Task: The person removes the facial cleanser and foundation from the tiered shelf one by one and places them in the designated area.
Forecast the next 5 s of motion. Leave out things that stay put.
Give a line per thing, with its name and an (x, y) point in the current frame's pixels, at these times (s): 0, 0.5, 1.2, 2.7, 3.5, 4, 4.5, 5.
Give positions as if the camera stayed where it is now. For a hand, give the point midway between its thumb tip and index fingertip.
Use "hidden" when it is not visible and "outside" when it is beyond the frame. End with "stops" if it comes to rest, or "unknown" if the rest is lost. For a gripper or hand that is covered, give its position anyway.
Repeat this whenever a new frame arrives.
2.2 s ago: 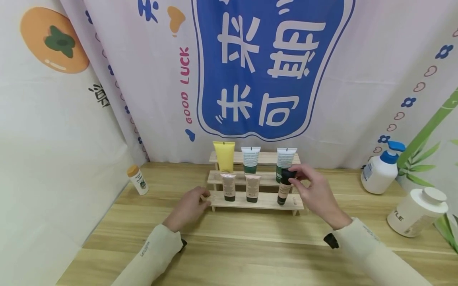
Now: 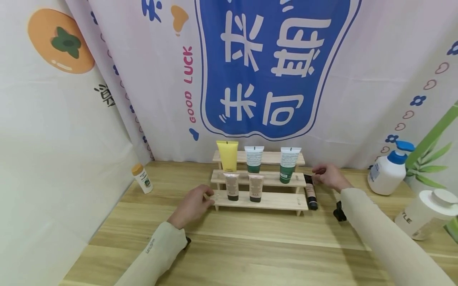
beige foundation tube with black cap: (255, 188) (255, 188) (255, 188) (297, 183) (325, 183) (322, 185) (323, 191) (325, 192)
right hand: (306, 174) (314, 156) (258, 180) (297, 173) (322, 168) (317, 171) (317, 178) (320, 178)

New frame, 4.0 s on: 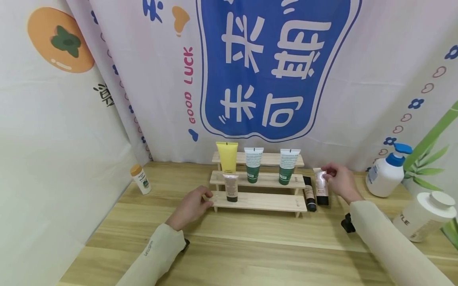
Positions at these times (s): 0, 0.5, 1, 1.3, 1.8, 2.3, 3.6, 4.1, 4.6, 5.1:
beige foundation tube with black cap: (322, 187) (322, 192) (325, 194) (323, 199) stops
beige foundation tube with black cap: (231, 188) (231, 188) (231, 188) (231, 188) (231, 188) (231, 188) (235, 187) (250, 179) (281, 176) (328, 176)
right hand: (316, 172) (316, 179) (319, 179) (317, 173) (297, 174) (253, 181) (228, 179) (245, 170) (279, 167) (327, 164)

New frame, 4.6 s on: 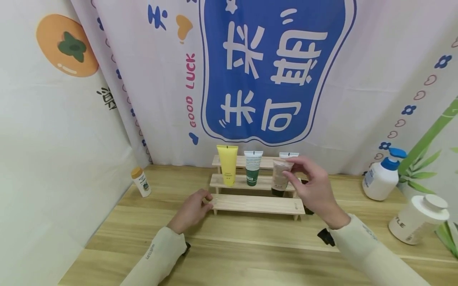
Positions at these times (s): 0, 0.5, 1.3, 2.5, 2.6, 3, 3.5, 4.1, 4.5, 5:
beige foundation tube with black cap: (281, 178) (325, 178) (336, 192) stops
white and green cleanser tube: (289, 156) (289, 156) (289, 156) (289, 156) (289, 156) (289, 156) (284, 168) (292, 173) (323, 202) (329, 235)
right hand: (278, 169) (325, 167) (331, 178) (330, 187) (330, 186) (321, 160) (285, 161) (294, 164) (322, 186) (318, 213)

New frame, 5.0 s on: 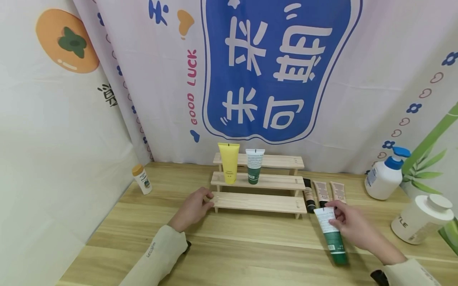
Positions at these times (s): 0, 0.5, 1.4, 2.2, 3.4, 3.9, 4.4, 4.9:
white and green cleanser tube: (331, 235) (323, 239) (321, 237) (322, 242) stops
white and green cleanser tube: (254, 166) (254, 166) (254, 166) (254, 166) (260, 170) (297, 178) (339, 207) (344, 238)
right hand: (320, 212) (313, 221) (312, 216) (279, 177) (259, 163) (297, 167) (332, 188) (329, 215)

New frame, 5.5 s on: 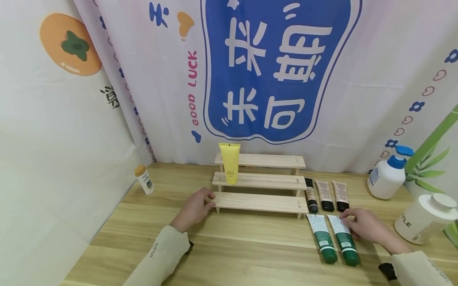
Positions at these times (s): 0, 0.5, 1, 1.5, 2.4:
yellow cleanser tube: (230, 163) (230, 163) (230, 163) (230, 163) (300, 163)
right hand: (334, 219) (301, 194) (241, 155) (225, 149) (292, 146)

